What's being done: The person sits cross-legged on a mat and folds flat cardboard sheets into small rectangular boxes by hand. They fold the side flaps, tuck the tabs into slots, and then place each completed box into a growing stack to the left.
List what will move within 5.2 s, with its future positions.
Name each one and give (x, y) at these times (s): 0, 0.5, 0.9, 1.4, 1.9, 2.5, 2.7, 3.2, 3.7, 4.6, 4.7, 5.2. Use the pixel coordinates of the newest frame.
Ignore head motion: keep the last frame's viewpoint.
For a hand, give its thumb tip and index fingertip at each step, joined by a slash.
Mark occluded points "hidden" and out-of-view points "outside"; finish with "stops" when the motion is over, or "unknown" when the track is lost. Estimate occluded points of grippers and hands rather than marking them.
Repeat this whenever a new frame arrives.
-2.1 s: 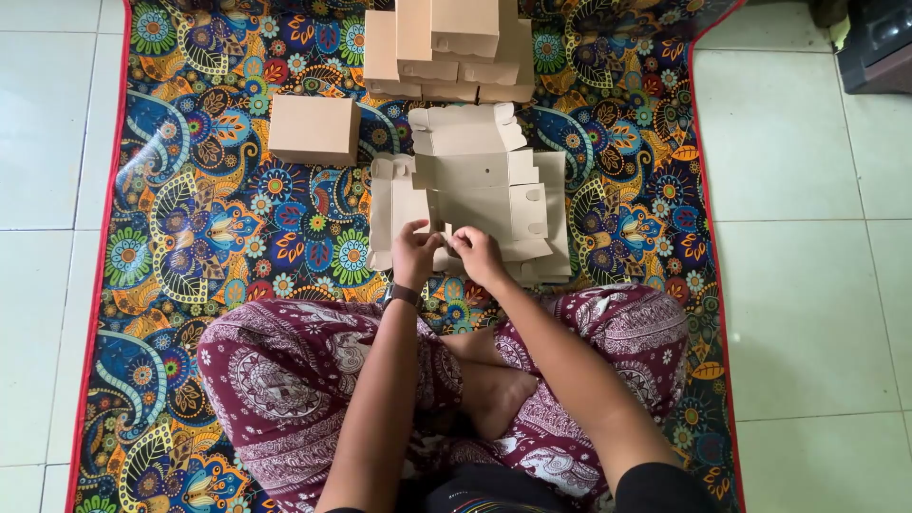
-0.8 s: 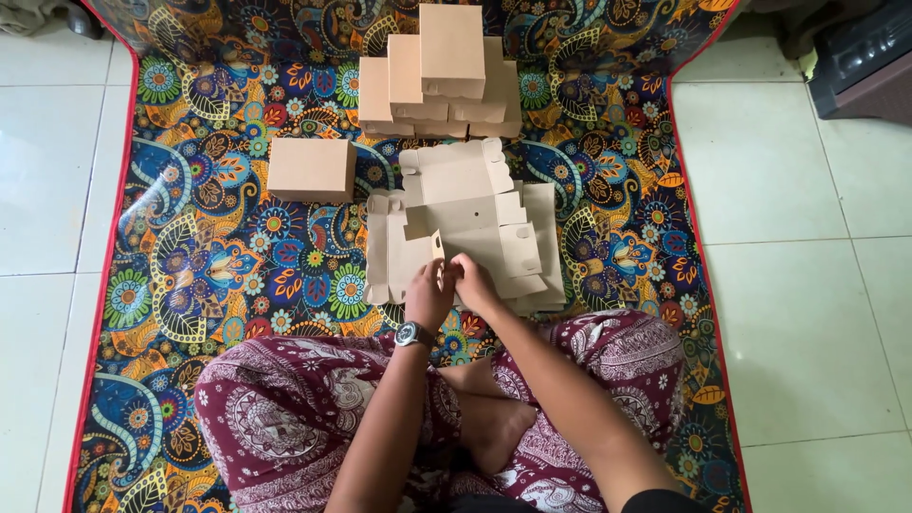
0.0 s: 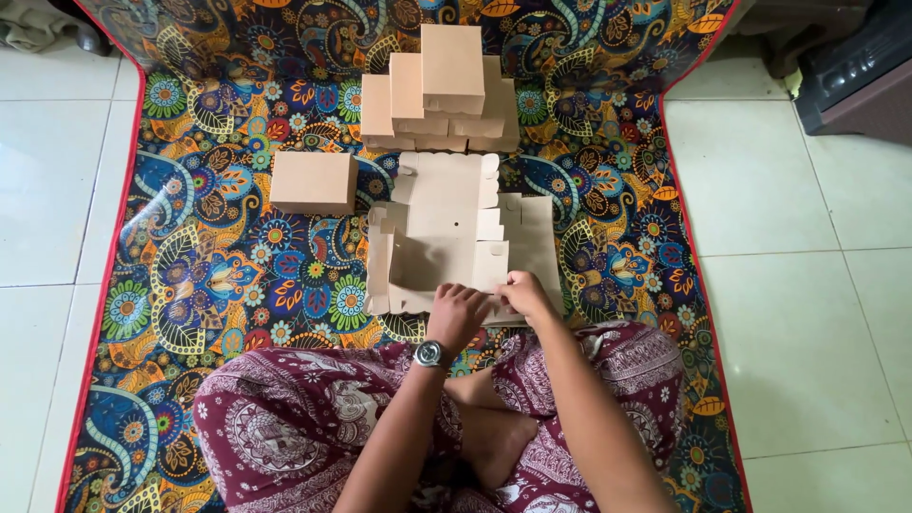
brown folding cardboard box: (447, 228) (431, 231) (433, 231) (433, 230) (440, 232) (478, 246) (477, 255) (510, 254) (481, 247) (483, 247) (471, 246) (443, 244)
left hand: (492, 302)/(488, 298) (466, 285)/(466, 286) (461, 287)/(465, 276) (458, 287)/(464, 273) (441, 280)/(439, 255) (463, 304)/(450, 252) (471, 308)/(474, 265) (460, 279)/(456, 284) (444, 275)/(446, 281) (453, 275)/(442, 272) (452, 275)/(431, 263) (409, 262)/(416, 262)
right hand: (496, 289)/(502, 291) (477, 286)/(477, 290) (473, 285)/(475, 292) (474, 283)/(470, 280) (486, 283)/(488, 274) (468, 263)/(487, 246) (465, 254)/(489, 238) (485, 258)/(484, 255) (453, 282)/(453, 280) (459, 282)/(455, 276) (453, 286)/(445, 277) (498, 254)/(527, 229)

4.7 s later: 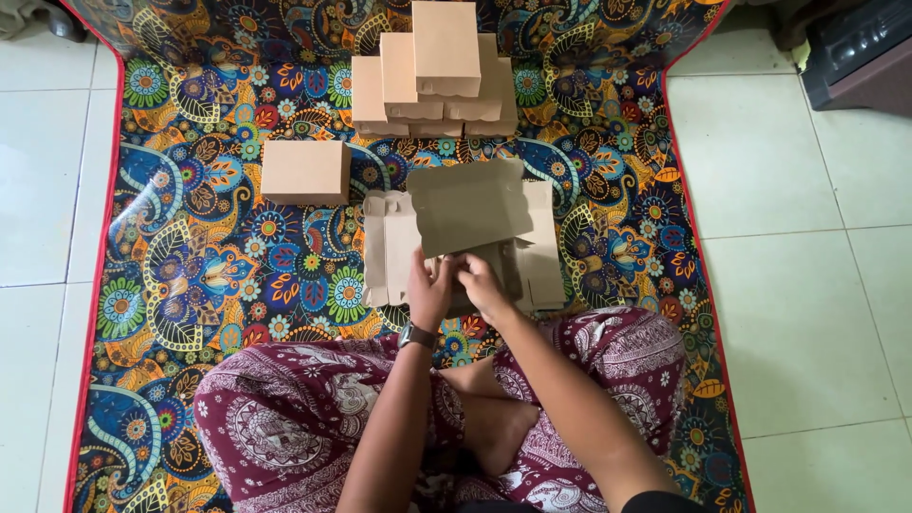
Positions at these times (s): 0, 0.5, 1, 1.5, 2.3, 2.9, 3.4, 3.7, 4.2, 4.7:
brown folding cardboard box: (470, 228) (441, 227) (452, 227) (426, 241) (427, 245) (432, 240) (431, 241) (430, 242) (440, 247) (444, 253)
left hand: (451, 258)/(429, 246) (407, 246)/(414, 245) (427, 246)/(405, 247) (434, 253)/(444, 249) (422, 253)/(414, 228) (456, 273)/(455, 247) (461, 265)/(461, 255) (463, 266)/(463, 257) (469, 274)/(473, 259) (388, 238)/(375, 222)
right hand: (452, 269)/(444, 259) (498, 236)/(527, 210) (480, 252)/(519, 217) (442, 294)/(475, 232) (462, 286)/(457, 262) (480, 271)/(473, 258) (487, 258)/(478, 260) (481, 257)/(474, 260) (459, 261)/(476, 256) (472, 267)/(501, 238)

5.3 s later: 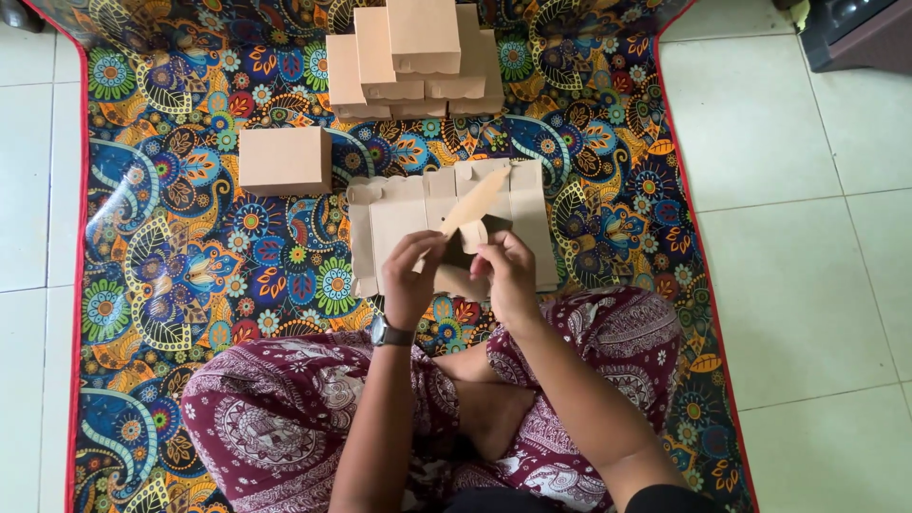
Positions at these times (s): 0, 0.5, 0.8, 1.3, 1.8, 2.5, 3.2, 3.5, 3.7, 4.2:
brown folding cardboard box: (463, 235) (472, 231) (471, 231) (477, 234) (490, 235) (438, 240) (427, 236) stops
left hand: (441, 244)/(447, 239) (446, 245)/(446, 242) (447, 244)/(450, 244) (457, 250)/(441, 228) (462, 253)/(459, 225) (396, 230)/(357, 228) (466, 258)/(453, 243) (465, 260)/(455, 244) (462, 257)/(454, 243) (452, 253)/(451, 246)
right hand: (478, 243)/(478, 249) (455, 247)/(456, 258) (453, 249)/(455, 258) (457, 249)/(463, 246) (465, 246)/(469, 246) (487, 228)/(486, 221) (462, 243)/(464, 247) (460, 245)/(463, 250) (462, 243)/(464, 250) (467, 239)/(466, 244)

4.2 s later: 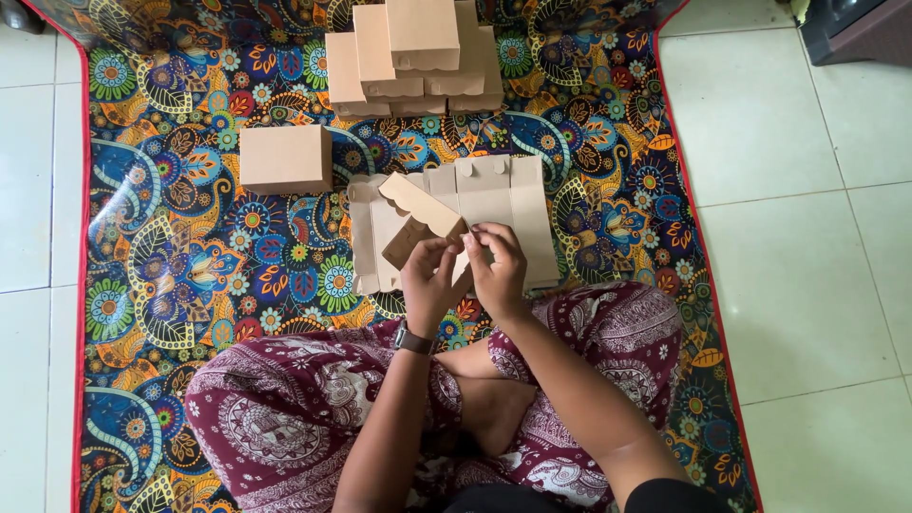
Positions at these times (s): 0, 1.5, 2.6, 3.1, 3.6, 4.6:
left hand: (452, 249)/(451, 243) (428, 241)/(417, 219) (387, 224)/(385, 189) (381, 235)/(394, 207) (392, 238)/(385, 193) (400, 233)/(390, 205)
right hand: (467, 235)/(466, 241) (462, 237)/(478, 205) (481, 207)/(479, 176) (493, 217)/(470, 196) (482, 224)/(476, 193) (487, 220)/(486, 208)

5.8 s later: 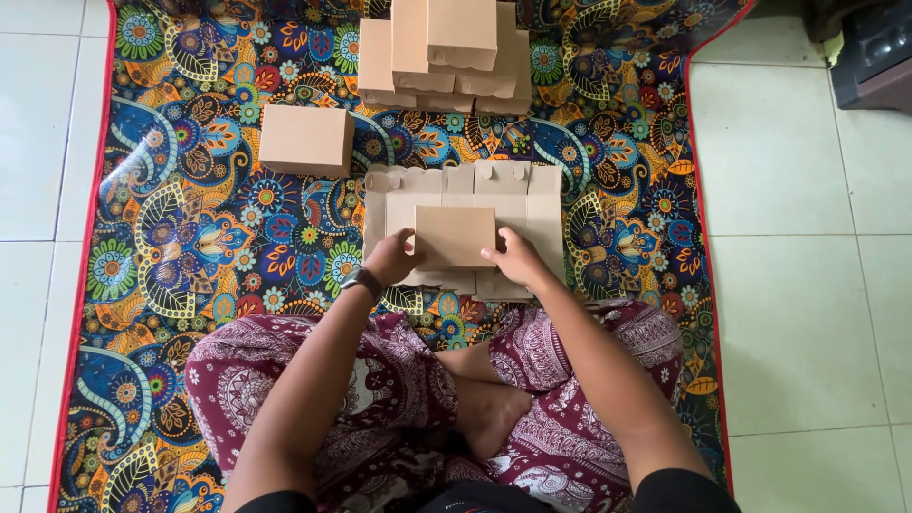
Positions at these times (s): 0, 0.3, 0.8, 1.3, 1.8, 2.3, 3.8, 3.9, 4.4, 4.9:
brown folding cardboard box: (455, 237) (437, 211) (296, 207) (303, 208) (301, 202) (298, 199) (299, 195) stops
flat die-cut cardboard sheet: (465, 197) (465, 197) (465, 197) (465, 197) (465, 197) (465, 197) (465, 197) (465, 197) (465, 197) (467, 228)
left hand: (426, 258)/(413, 233) (409, 214)/(396, 195) (329, 216)/(279, 194) (345, 224)/(299, 192) (344, 222)/(299, 188) (341, 219)/(301, 185) (346, 214)/(306, 180) (345, 216)/(308, 181) (353, 200)/(348, 185) (396, 247)/(369, 224)
right hand: (479, 252)/(499, 233) (477, 243)/(482, 219) (485, 255)/(486, 235) (484, 259)/(485, 239) (484, 261)/(485, 241) (483, 262)/(485, 241) (483, 262)/(484, 243) (483, 262)/(484, 243) (518, 226)/(521, 215) (548, 233)/(561, 228)

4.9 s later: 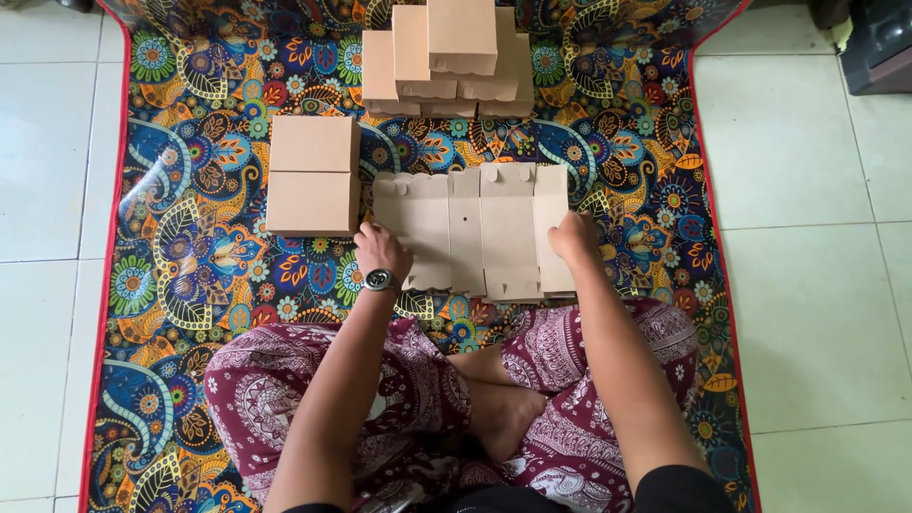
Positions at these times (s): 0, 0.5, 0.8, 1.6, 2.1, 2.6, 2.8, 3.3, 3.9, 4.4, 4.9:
flat die-cut cardboard sheet: (472, 231) (472, 230) (473, 230) (469, 233) (479, 219) (471, 217) stops
left hand: (402, 252)/(375, 231) (401, 248)/(389, 226) (395, 245)/(384, 223) (383, 237)/(377, 228) (346, 195)/(347, 183) (429, 251)/(403, 246) (409, 249)/(398, 220) (404, 239)/(386, 224) (430, 260)/(428, 242) (435, 275)/(442, 246) (440, 280)/(445, 247)
right hand: (553, 233)/(567, 227) (553, 229)/(569, 226) (550, 227)/(562, 222) (550, 230)/(563, 220) (562, 257)/(575, 250) (501, 286)/(499, 286) (477, 314)/(485, 302) (512, 269)/(527, 246) (498, 273)/(509, 239) (506, 283)/(485, 263) (503, 290)/(480, 240)

